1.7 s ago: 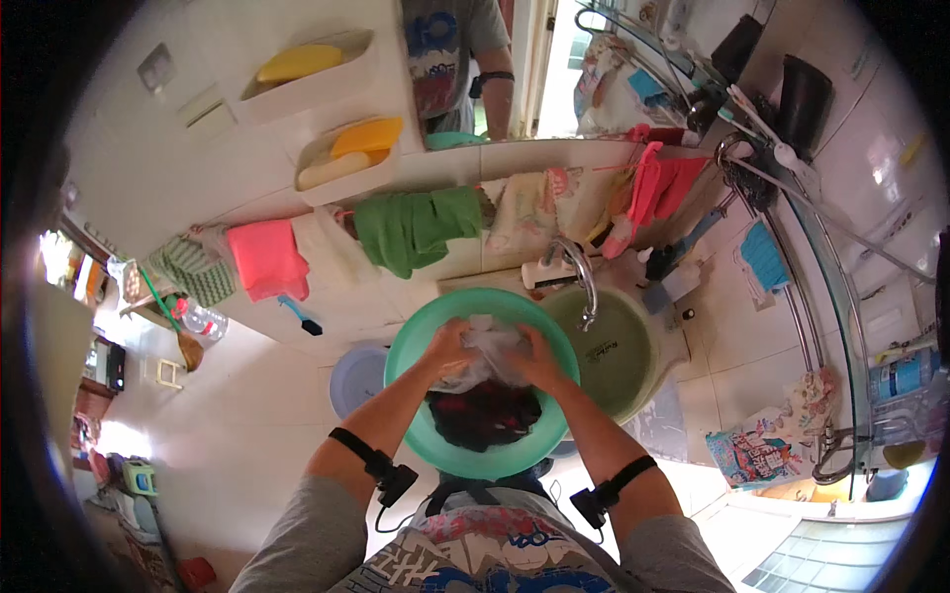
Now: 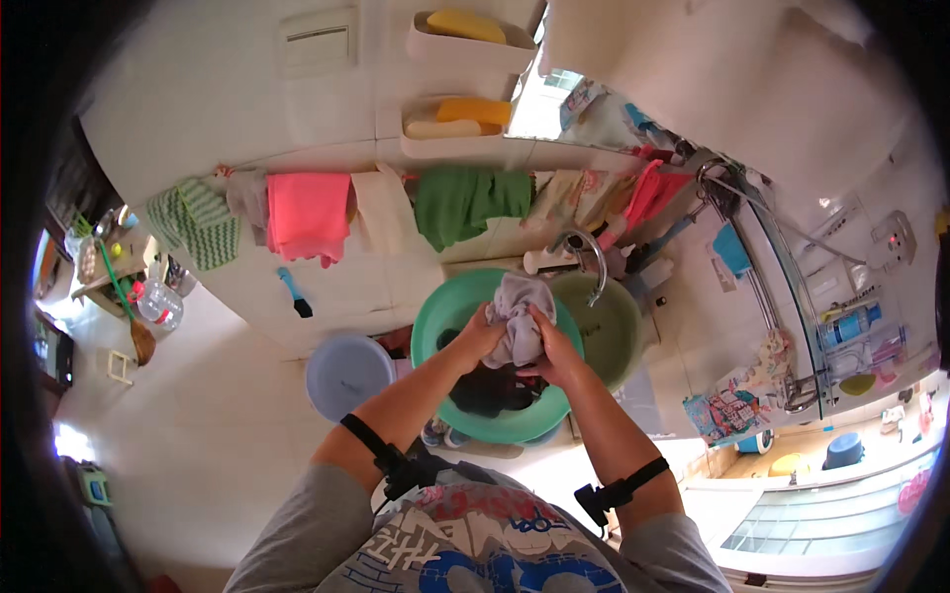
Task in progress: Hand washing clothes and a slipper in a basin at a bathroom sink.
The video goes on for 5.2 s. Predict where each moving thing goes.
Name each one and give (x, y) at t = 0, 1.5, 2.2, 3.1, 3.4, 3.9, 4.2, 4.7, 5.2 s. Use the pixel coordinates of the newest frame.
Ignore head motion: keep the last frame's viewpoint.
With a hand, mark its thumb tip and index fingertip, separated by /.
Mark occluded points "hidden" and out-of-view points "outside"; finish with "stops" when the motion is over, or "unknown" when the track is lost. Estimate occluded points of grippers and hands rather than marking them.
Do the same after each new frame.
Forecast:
light gray garment: (518, 319) (482, 327) (499, 330) (539, 339) (596, 335) (670, 418) (625, 431) (547, 420) (547, 420)
small dark sock: hidden (552, 310) (541, 305) hidden hidden (471, 342) stops
left hand: (509, 321)/(503, 299) (471, 313)/(464, 309) (496, 326)/(479, 312) (540, 329)/(527, 312) (500, 348)/(490, 337) (488, 392)/(483, 347) (483, 396)/(482, 347) (483, 396)/(483, 347) (484, 379)/(489, 343)
right hand: (535, 307)/(524, 311) (591, 303)/(576, 296) (544, 344)/(551, 303) (540, 364)/(554, 326) (606, 372)/(612, 338) (676, 435)/(672, 419) (632, 439)/(626, 429) (597, 419)/(593, 419) (619, 392)/(617, 388)

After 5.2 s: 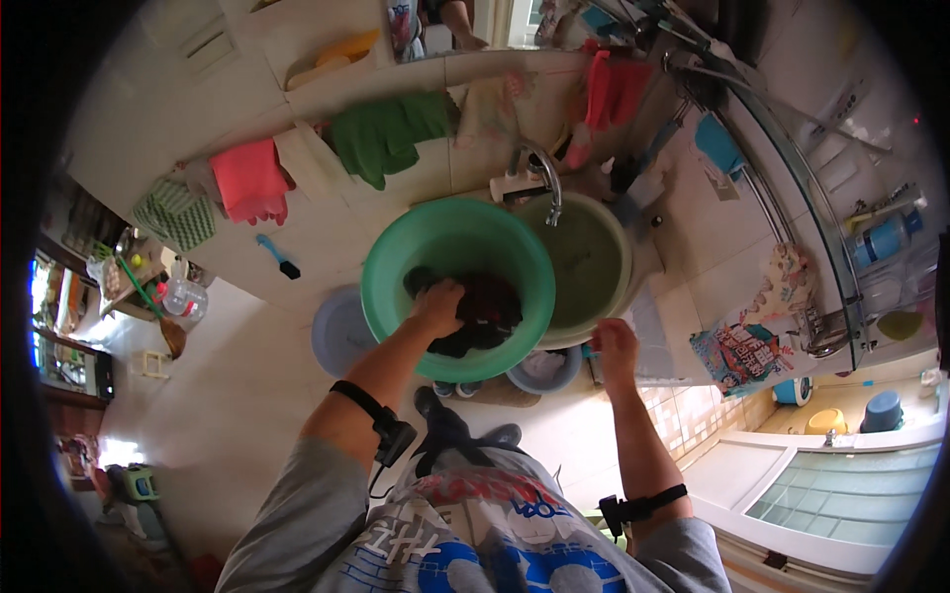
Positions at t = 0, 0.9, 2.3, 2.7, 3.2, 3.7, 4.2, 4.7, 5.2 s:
red and black plaid garment: (485, 307) (436, 240) (460, 72) (420, 137) (462, 257) (466, 241) (466, 247) (468, 264) (460, 262)
black garment: (457, 342) (457, 342) (481, 326) (480, 333) (469, 330) stops
left hand: (458, 318)/(460, 280) (457, 247)/(438, 256) (472, 324)/(465, 276) (477, 352)/(466, 318) (466, 302)/(450, 298) (465, 279)/(466, 252) (462, 277)/(455, 269) (461, 268)/(458, 252) (456, 257)/(446, 244)
right hand: (607, 328)/(604, 323) (529, 232)/(530, 200) (532, 35)/outside (516, 115)/(521, 74) (511, 274)/(511, 242) (473, 286)/(480, 246) (466, 296)/(476, 269) (478, 262)/(475, 258) (483, 253)/(484, 253)

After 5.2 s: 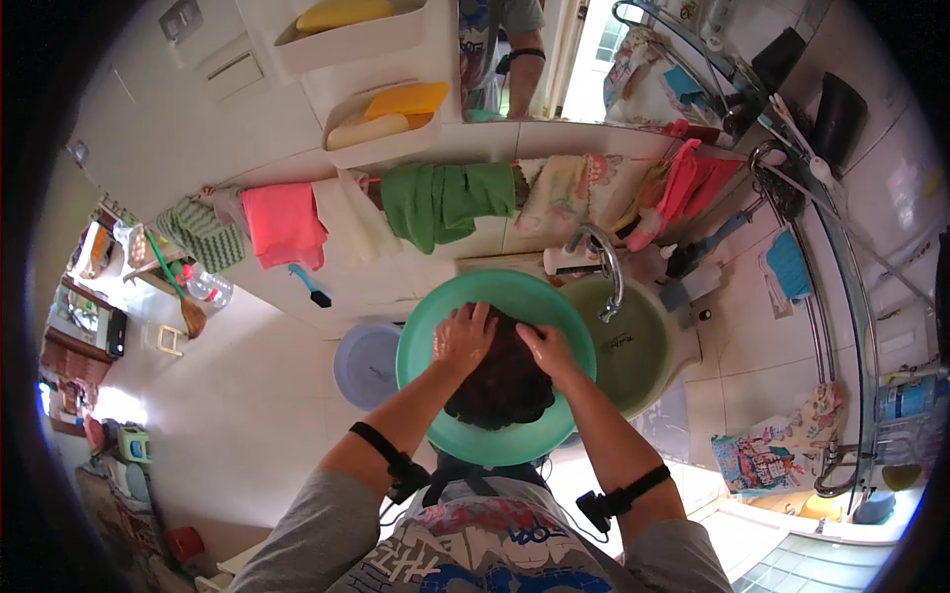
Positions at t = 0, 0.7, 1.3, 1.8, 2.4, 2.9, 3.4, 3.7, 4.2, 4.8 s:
red and black plaid garment: (502, 363) (490, 361) (491, 367) (531, 361) (492, 353) (484, 346) (481, 351) (493, 364) (521, 332) (507, 346)
left hand: (493, 328)/(484, 312) (503, 362)/(504, 326) (495, 344)/(496, 321) (547, 312)/(545, 309) (506, 373)/(501, 324) (507, 369)/(509, 332) (508, 369)/(507, 334) (488, 363)/(476, 347) (545, 295)/(537, 290) (480, 348)/(467, 333)
right hand: (521, 327)/(521, 323) (506, 360)/(513, 326) (501, 343)/(505, 323) (549, 324)/(525, 313) (528, 350)/(537, 322) (509, 364)/(516, 332) (509, 360)/(511, 334) (508, 357)/(514, 327) (541, 319)/(529, 306) (531, 334)/(546, 311)

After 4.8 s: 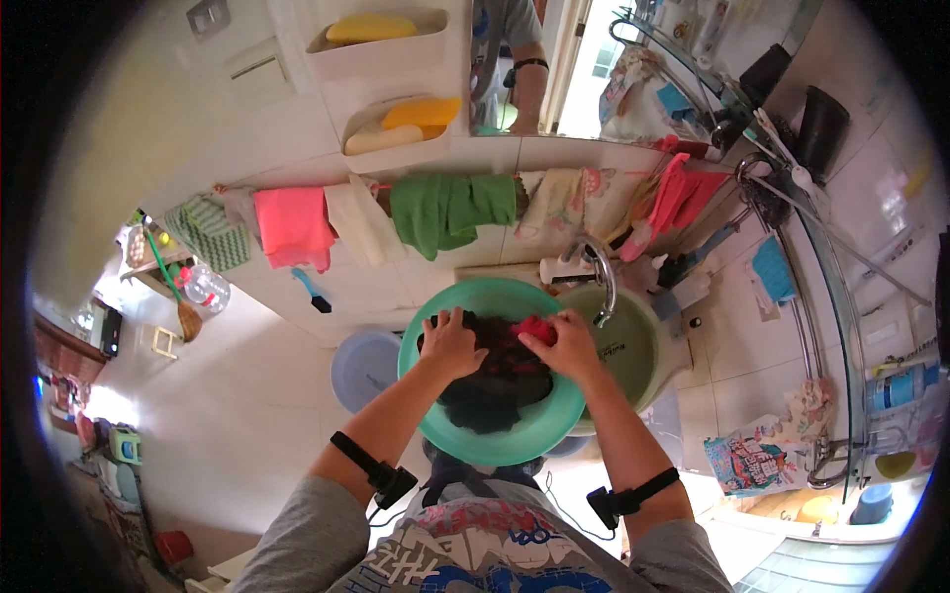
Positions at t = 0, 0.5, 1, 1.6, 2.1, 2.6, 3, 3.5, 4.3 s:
red and black plaid garment: (508, 351) (479, 362) (480, 362) (511, 324) (499, 323) (504, 346) (495, 352) (483, 363) (488, 333)
left hand: (481, 353)/(469, 339) (500, 372)/(500, 334) (496, 357)/(497, 331) (479, 338)/(473, 328) (488, 302)/(508, 306) (499, 324)/(488, 312) (499, 356)/(490, 318) (497, 350)/(488, 330) (463, 320)/(469, 323)
right hand: (531, 340)/(546, 318) (505, 367)/(507, 331) (500, 352)/(506, 326) (516, 291)/(534, 278) (517, 274)/(532, 264) (534, 342)/(545, 317) (502, 365)/(509, 322) (501, 361)/(508, 345) (488, 320)/(494, 305)

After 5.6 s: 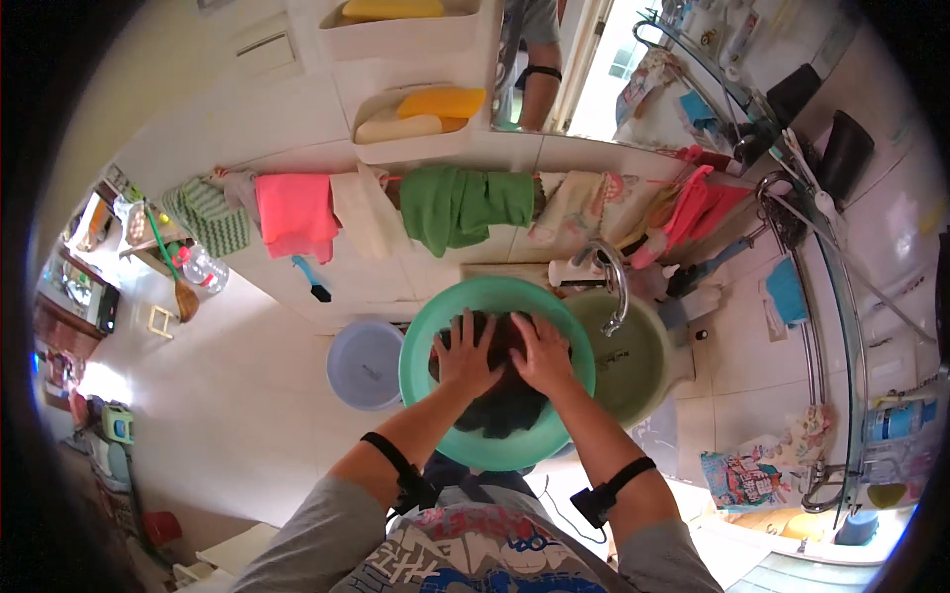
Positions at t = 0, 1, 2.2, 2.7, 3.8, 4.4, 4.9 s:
red and black plaid garment: (499, 350) (493, 365) (521, 351) (507, 337) (501, 358) (527, 357) (509, 348)
left hand: (497, 362)/(487, 316) (496, 361)/(494, 338) (530, 309)/(536, 314) (478, 348)/(461, 330) (485, 357)/(480, 341) (547, 337)/(536, 326) (487, 361)/(476, 328)
right hand: (519, 346)/(525, 315) (498, 354)/(501, 337) (544, 313)/(528, 311) (528, 336)/(544, 310) (500, 355)/(509, 335) (526, 330)/(511, 324) (524, 341)/(538, 314)

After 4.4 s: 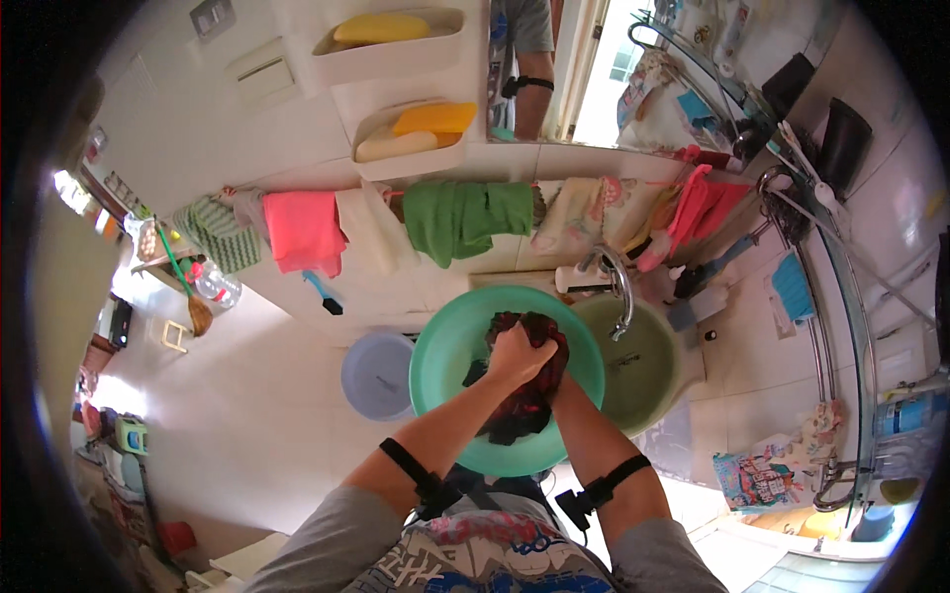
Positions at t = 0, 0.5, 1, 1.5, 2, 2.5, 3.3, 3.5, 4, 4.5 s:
red and black plaid garment: (531, 363) (512, 355) (509, 372) (509, 371) (514, 348) (518, 330) (536, 333) (530, 340) (511, 345) (530, 344)
left hand: (549, 343)/(538, 333) (492, 369)/(479, 337) (501, 370)/(497, 347) (501, 361)/(499, 334) (502, 388)/(502, 334) (502, 324)/(506, 299) (489, 331)/(498, 320) (499, 316)/(509, 310) (512, 323)/(520, 308) (538, 327)/(525, 300)
right hand: (529, 337)/(514, 332) (527, 348)/(540, 321) (510, 369)/(516, 335) (509, 355)/(515, 337) (521, 328)/(527, 307) (561, 306)/(567, 291) (578, 317)/(559, 304) (569, 316)/(548, 304) (555, 315)/(513, 313) (573, 325)/(527, 320)

